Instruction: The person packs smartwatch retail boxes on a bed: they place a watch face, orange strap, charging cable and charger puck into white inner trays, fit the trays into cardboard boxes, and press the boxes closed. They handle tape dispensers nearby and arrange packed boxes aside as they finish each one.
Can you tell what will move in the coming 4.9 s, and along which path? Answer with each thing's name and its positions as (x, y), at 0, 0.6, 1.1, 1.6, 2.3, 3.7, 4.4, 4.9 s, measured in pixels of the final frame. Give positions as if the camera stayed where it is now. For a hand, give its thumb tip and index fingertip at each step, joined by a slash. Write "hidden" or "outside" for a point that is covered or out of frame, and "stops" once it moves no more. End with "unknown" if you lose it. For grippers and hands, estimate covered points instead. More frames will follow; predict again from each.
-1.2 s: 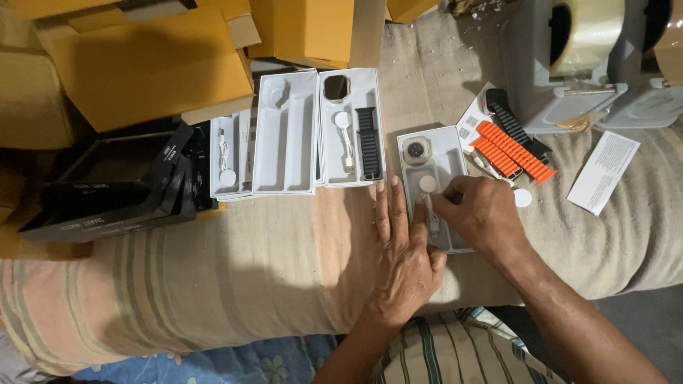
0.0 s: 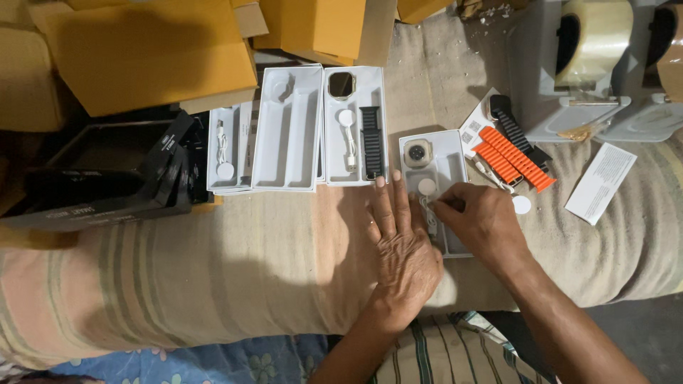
left hand: (439, 249)/(410, 194) (444, 264)/(435, 223) (471, 261)/(432, 229) (472, 255)/(423, 213) (454, 261)/(427, 239) (445, 247)/(427, 245) (444, 250)/(433, 224) (439, 250)/(431, 209)
right hand: (435, 206)/(443, 200) (435, 191)/(440, 210) (429, 190)/(435, 204) (436, 199)/(447, 200) (437, 195)/(451, 209) (439, 179)/(439, 188) (424, 182)/(443, 199) (421, 184)/(433, 203)

